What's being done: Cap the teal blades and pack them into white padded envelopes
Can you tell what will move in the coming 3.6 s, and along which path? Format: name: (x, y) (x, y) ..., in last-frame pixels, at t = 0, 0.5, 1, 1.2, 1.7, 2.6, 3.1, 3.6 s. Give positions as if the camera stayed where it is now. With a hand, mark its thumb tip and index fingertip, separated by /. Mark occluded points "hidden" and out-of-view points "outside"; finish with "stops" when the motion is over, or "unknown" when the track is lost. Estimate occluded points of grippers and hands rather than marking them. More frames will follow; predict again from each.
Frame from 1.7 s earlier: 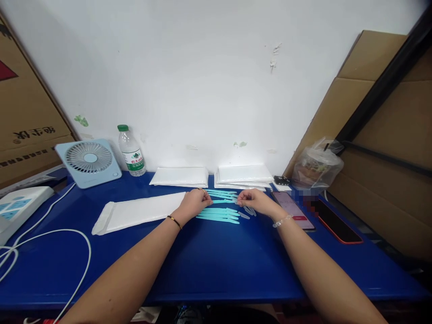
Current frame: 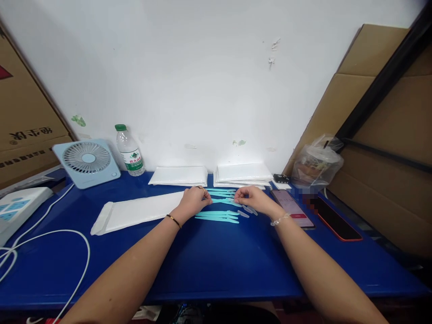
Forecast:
teal blade: (219, 212) (219, 212) (222, 213) (223, 213) (223, 199) (224, 199) (224, 199) hidden
teal blade: hidden hidden (219, 215) (219, 215) (219, 215) (221, 212) (223, 204) (223, 200)
clear plastic blade cap: hidden hidden (249, 204) (247, 197) (238, 196) (236, 201) hidden hidden
clear plastic blade cap: hidden hidden (246, 210) (246, 210) (246, 210) (244, 208) (238, 203) (235, 199)
left hand: (211, 201)/(209, 203) (212, 200)/(210, 202) (214, 211)/(211, 213) (215, 210)/(212, 212) (213, 203)/(208, 204) (211, 212)/(210, 212) (209, 206)/(208, 208) (212, 202)/(208, 204)
right hand: (235, 200)/(237, 202) (235, 200)/(237, 202) (252, 206)/(253, 205) (247, 198)/(249, 199) (242, 196)/(243, 196) (247, 211)/(248, 210) (239, 205)/(242, 206) (238, 201)/(240, 201)

